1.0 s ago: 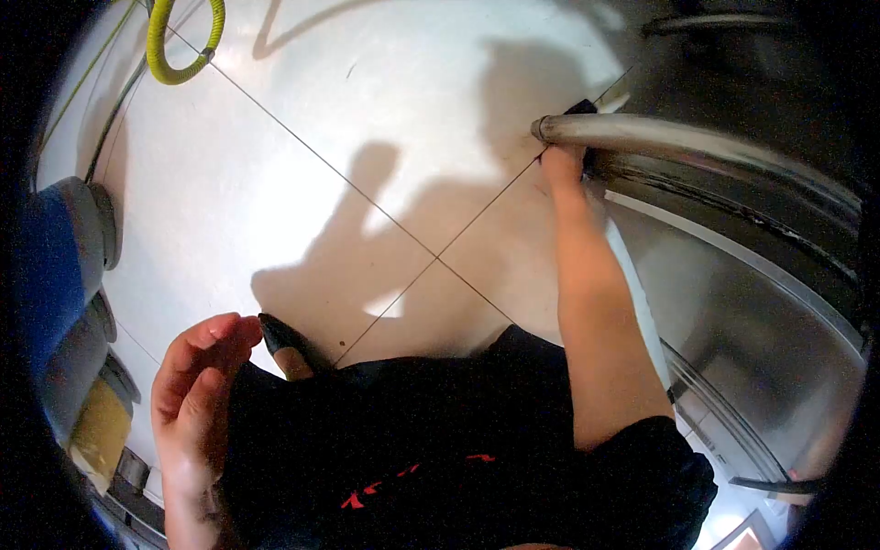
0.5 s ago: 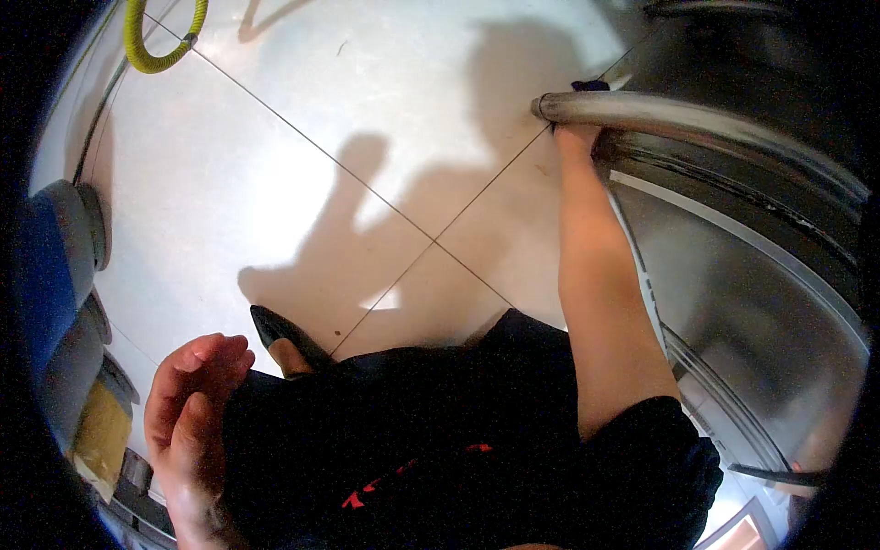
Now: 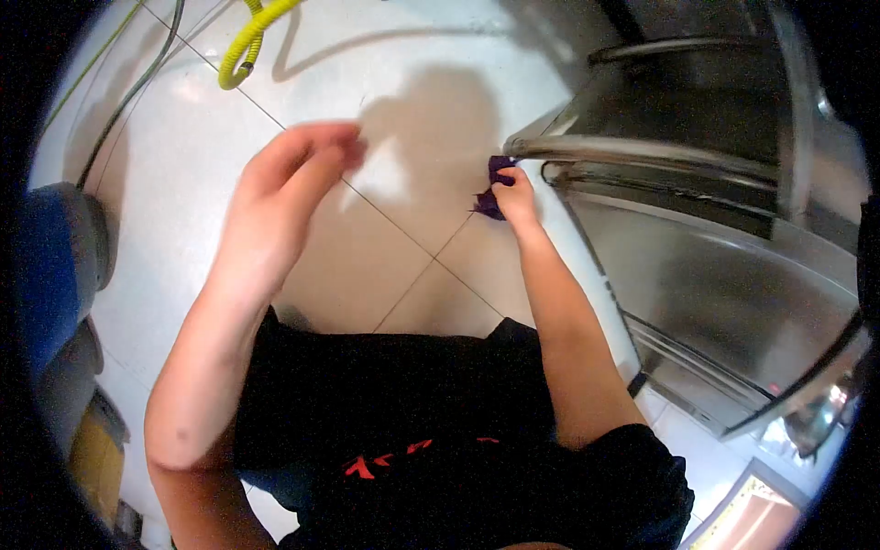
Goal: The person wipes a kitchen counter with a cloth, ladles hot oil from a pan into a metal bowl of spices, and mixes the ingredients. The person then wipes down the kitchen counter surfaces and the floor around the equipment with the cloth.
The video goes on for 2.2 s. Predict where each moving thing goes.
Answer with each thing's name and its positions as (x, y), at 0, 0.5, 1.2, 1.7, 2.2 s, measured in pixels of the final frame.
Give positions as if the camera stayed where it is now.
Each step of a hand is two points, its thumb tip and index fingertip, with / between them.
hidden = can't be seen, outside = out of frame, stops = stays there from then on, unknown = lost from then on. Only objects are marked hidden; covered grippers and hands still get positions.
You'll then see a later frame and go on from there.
purple cloth: (495, 186) (546, 87) (554, 115) (563, 138) (528, 124)
left hand: (335, 149)/(353, 132) (314, 127)/(320, 115) (196, 317)/(191, 302) (187, 306)/(188, 294) (170, 256)/(164, 248)
right hand: (498, 186)/(502, 175) (560, 79)/(566, 71) (561, 107)/(563, 100) (566, 136)/(570, 138) (527, 124)/(529, 128)

